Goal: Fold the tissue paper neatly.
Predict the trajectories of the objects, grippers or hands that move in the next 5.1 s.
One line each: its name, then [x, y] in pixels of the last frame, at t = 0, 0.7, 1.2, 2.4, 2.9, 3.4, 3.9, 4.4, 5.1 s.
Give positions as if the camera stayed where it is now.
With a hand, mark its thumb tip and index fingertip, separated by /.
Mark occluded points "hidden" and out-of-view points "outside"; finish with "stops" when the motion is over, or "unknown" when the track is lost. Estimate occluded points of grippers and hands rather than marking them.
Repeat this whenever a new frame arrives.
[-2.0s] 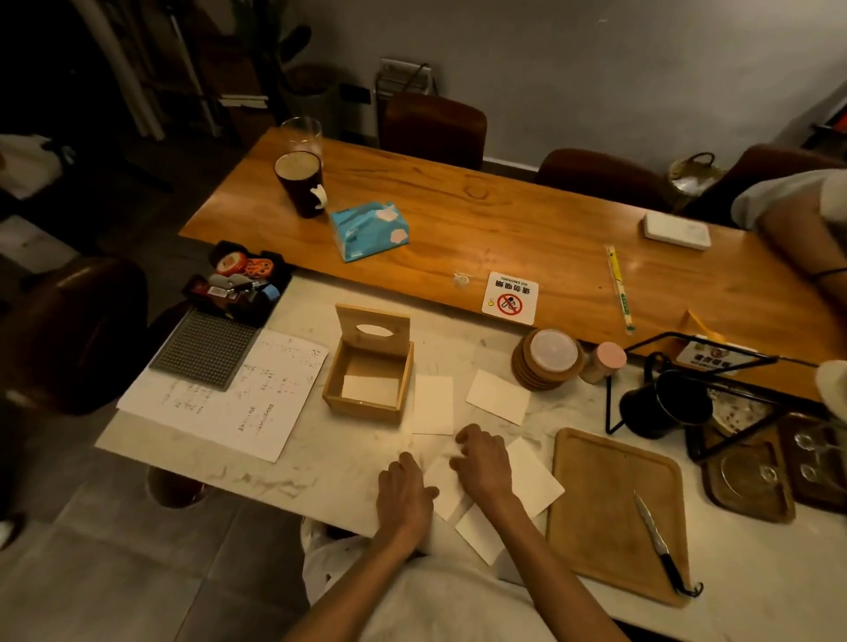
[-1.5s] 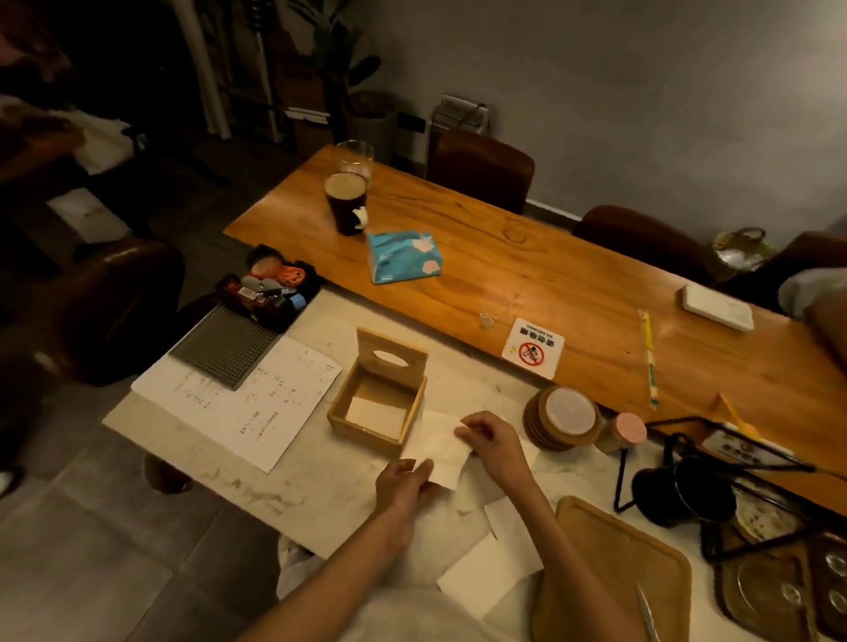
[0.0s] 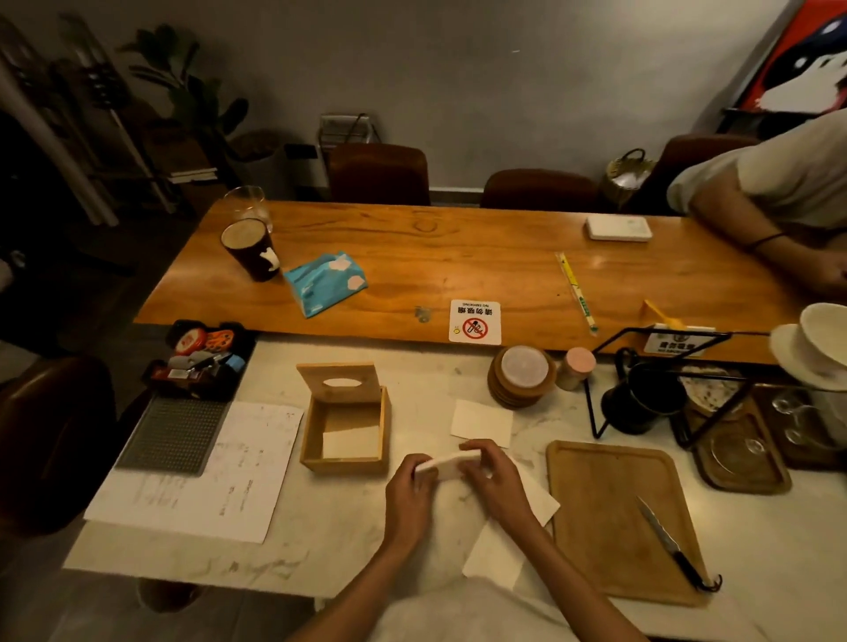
folded white tissue paper: [447, 463] [476, 429] [531, 452] [505, 531] [512, 500] [505, 495] [481, 488] [481, 491] [481, 480]
left hand: [436, 471]/[439, 461] [461, 427]/[448, 401] [520, 437]/[509, 405] [488, 547]/[480, 534] [504, 491]/[513, 465] [492, 491]/[492, 473] [454, 487]/[460, 481] [457, 501]/[462, 465] [458, 481]/[467, 460]
right hand: [463, 463]/[463, 446] [488, 429]/[495, 421] [538, 452]/[558, 428] [516, 537]/[520, 506] [530, 511]/[537, 485] [527, 501]/[520, 482] [504, 491]/[494, 481] [500, 495]/[513, 451] [496, 484]/[508, 437]

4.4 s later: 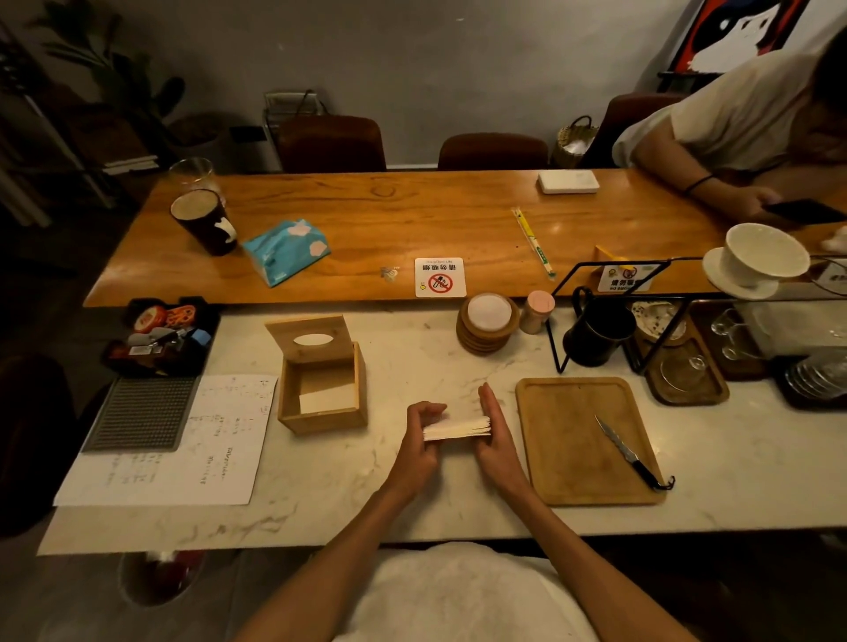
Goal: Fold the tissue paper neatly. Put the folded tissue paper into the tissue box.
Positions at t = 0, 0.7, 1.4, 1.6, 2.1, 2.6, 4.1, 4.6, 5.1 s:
folded white tissue paper: [457, 429] [456, 417] [442, 446] [445, 432] [326, 355] [317, 398] [314, 404] [315, 406] [318, 399]
left hand: [436, 442]/[437, 408] [435, 423]/[441, 403] [429, 410]/[433, 394] [321, 388]/[330, 377] [285, 390]/[298, 365] [282, 390]/[292, 362] [286, 395]/[292, 368] [283, 395]/[291, 370] [282, 384]/[282, 362]
right hand: [475, 432]/[484, 391] [470, 421]/[478, 376] [437, 437]/[432, 429] [445, 427]/[435, 421] [328, 357]/[320, 334] [321, 393]/[329, 388] [313, 405]/[318, 385] [315, 409]/[318, 382] [310, 379]/[300, 379]

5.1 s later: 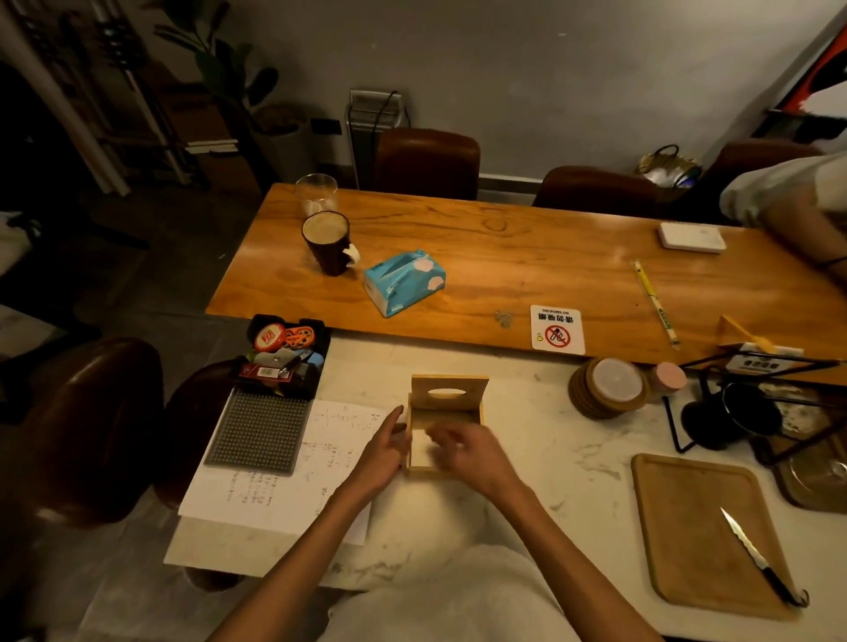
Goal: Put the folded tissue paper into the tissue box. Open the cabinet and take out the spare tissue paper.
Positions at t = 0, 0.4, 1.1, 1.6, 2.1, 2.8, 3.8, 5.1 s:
white cabinet door with metal handle: hidden hidden hidden hidden [371, 570] [371, 570] outside outside
left hand: [408, 431]/[404, 404] [402, 371]/[436, 387] [410, 455]/[408, 398] [412, 459]/[400, 413] [414, 571]/[400, 525] [404, 579]/[405, 545] outside [246, 592]/[203, 601]
right hand: [440, 432]/[426, 428] [513, 379]/[471, 390] [486, 400]/[475, 393] [473, 422]/[490, 396] [500, 570]/[517, 526] [522, 575]/[513, 572] outside [325, 504]/[323, 493]

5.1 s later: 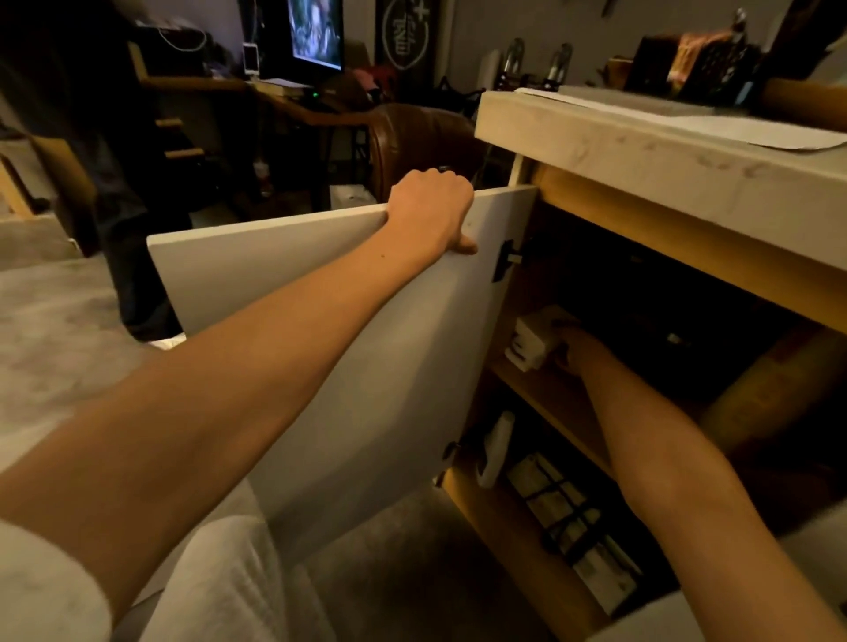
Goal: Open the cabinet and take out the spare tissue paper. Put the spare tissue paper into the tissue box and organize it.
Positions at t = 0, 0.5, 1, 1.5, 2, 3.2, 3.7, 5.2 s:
white cabinet door with metal handle: [364, 377] [362, 378] [487, 447] [593, 399] [718, 263] hidden hidden hidden
thick stack of spare white tissues: [540, 332] [559, 371] outside outside outside outside outside outside
left hand: [477, 249]/[443, 209] [461, 243]/[433, 226] [516, 403]/[548, 435] [821, 415]/[696, 362] [836, 362]/outside outside outside outside
right hand: [560, 325]/[552, 331] [552, 371]/[544, 365] outside outside unknown

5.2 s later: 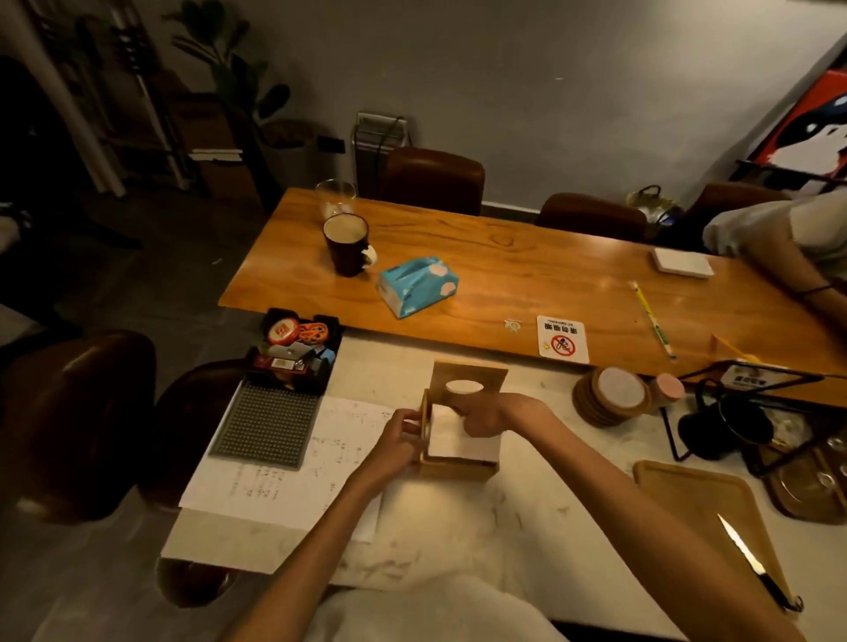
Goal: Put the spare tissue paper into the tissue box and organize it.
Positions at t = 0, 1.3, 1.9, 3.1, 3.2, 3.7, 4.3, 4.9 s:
thick stack of spare white tissues: [462, 434] [436, 439] [458, 441] [444, 438] [440, 439] [435, 438] [449, 440] [461, 436]
left hand: [423, 442]/[423, 418] [418, 444]/[423, 417] [435, 436]/[438, 418] [434, 452]/[439, 420] [430, 443]/[434, 419] [419, 434]/[423, 415] [429, 412]/[421, 401] [438, 358]/[451, 376]
right hand: [467, 422]/[443, 396] [445, 450]/[429, 426] [482, 429]/[464, 414] [453, 445]/[445, 431] [444, 448]/[434, 430] [435, 448]/[421, 425] [464, 440]/[449, 432] [530, 374]/[495, 386]

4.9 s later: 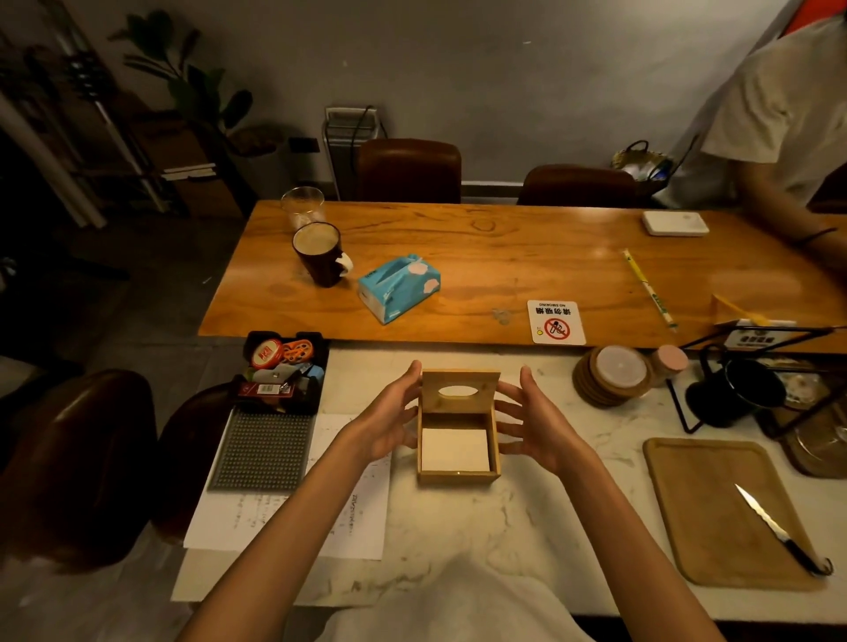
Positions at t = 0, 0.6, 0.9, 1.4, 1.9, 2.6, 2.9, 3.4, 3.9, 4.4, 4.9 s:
thick stack of spare white tissues: [455, 450] [455, 450] hidden hidden hidden [450, 435] [453, 435] [458, 429] [451, 430] [454, 434] [448, 431]
left hand: [423, 365]/[440, 379] [431, 458]/[420, 399] [431, 459]/[420, 400] [430, 459]/[418, 404] [429, 462]/[422, 404] [446, 441]/[450, 410] [453, 441]/[467, 422] [462, 440]/[457, 433] [442, 425]/[449, 421] [448, 434]/[455, 432] [456, 434]/[454, 431]
right hand: [522, 369]/[488, 383] [481, 420]/[485, 389] [452, 430]/[448, 437] [445, 420]/[450, 421] [452, 422]/[459, 418] [469, 435]/[464, 433] [474, 450]/[473, 445] [461, 442]/[462, 431] [452, 427]/[456, 428] [459, 443]/[456, 436] [457, 425]/[454, 424]

